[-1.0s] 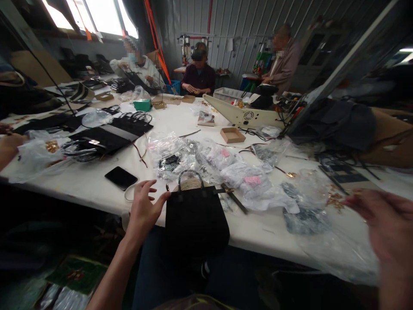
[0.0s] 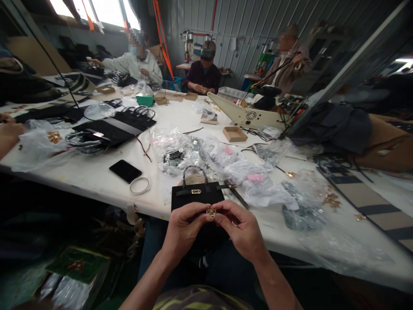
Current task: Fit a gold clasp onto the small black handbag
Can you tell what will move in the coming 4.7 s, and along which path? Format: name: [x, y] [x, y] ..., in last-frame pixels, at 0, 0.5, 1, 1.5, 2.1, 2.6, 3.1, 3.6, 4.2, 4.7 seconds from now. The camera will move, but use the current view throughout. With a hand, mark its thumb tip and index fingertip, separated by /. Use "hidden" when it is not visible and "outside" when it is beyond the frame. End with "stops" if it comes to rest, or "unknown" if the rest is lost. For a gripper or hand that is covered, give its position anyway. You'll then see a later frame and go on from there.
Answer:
small black handbag: [197, 203] [197, 203] [197, 203] [197, 203] [197, 203] [197, 203] [197, 203] [197, 208] [197, 213] [198, 212]
gold clasp: [211, 211] [208, 216] [209, 218] [207, 215] [203, 214] [204, 212] hidden hidden [210, 193] [212, 190]
left hand: [212, 216]/[213, 209] [208, 219]/[212, 215] [209, 220]/[213, 216] [207, 217]/[209, 214] [201, 216]/[202, 208] [199, 215]/[202, 215] unknown
right hand: [215, 215]/[212, 210] [212, 218]/[208, 217] [213, 220]/[210, 219] [207, 221]/[207, 212] [203, 218]/[205, 214] [204, 217]/[202, 214] unknown

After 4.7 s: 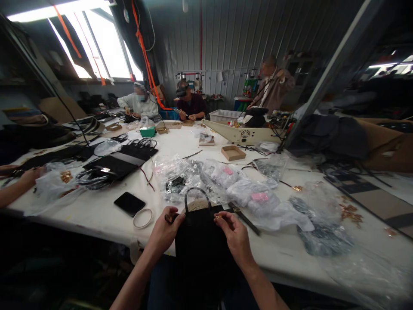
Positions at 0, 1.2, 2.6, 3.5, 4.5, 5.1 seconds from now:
small black handbag: [203, 244] [205, 250] [203, 253] [202, 255] [203, 259] [201, 246]
gold clasp: [216, 216] [205, 219] [201, 222] [199, 223] [200, 226] [193, 228]
left hand: [183, 211]/[179, 211] [190, 219]/[186, 215] [190, 223]/[187, 217] [190, 224]/[186, 220] [191, 224]/[187, 216] [192, 226]/[191, 218]
right hand: [218, 216]/[218, 214] [208, 221]/[202, 219] [201, 223]/[201, 229] [202, 227]/[202, 234] [198, 227]/[207, 222] [198, 230]/[202, 224]

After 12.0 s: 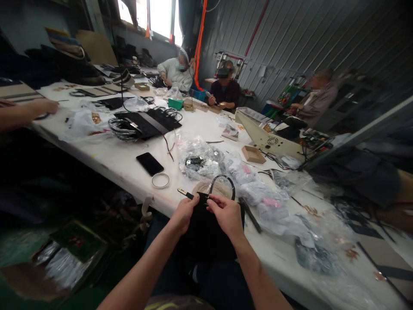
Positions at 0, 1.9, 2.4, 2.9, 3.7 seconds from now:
small black handbag: [208, 231] hidden hidden [217, 219] [216, 228]
small gold metal piece: hidden hidden [325, 197] [287, 209] [236, 200]
right hand: [207, 200]/[208, 196] [306, 202]/[311, 204] [319, 196]/[319, 197] [287, 211]/[282, 208] [240, 201]/[235, 201]

